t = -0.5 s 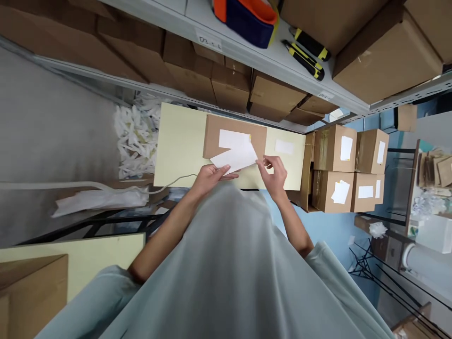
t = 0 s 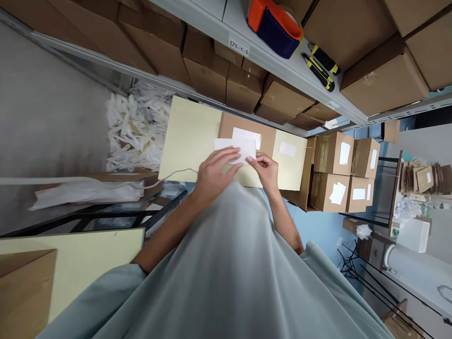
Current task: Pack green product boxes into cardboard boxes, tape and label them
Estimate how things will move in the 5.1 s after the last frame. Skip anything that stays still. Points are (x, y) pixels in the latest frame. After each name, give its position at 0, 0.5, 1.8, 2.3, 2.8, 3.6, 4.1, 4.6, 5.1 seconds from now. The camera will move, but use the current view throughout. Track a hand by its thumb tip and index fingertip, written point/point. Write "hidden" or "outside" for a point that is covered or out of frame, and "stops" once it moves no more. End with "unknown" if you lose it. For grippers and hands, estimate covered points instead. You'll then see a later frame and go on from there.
white adhesive label: (235, 151) (250, 152) (258, 156) (169, 145) outside (191, 145) (248, 159) (265, 151) (252, 168)
left hand: (240, 161)/(238, 154) (247, 164)/(248, 157) (259, 160)/(254, 158) (135, 145)/(131, 152) outside/(9, 185) (193, 167)/(199, 167) (247, 178)/(250, 180) (257, 175)/(259, 170) (247, 158)/(246, 156)
right hand: (246, 157)/(252, 164) (255, 163)/(250, 163) (256, 160)/(253, 165) (251, 145)/(254, 149) unknown

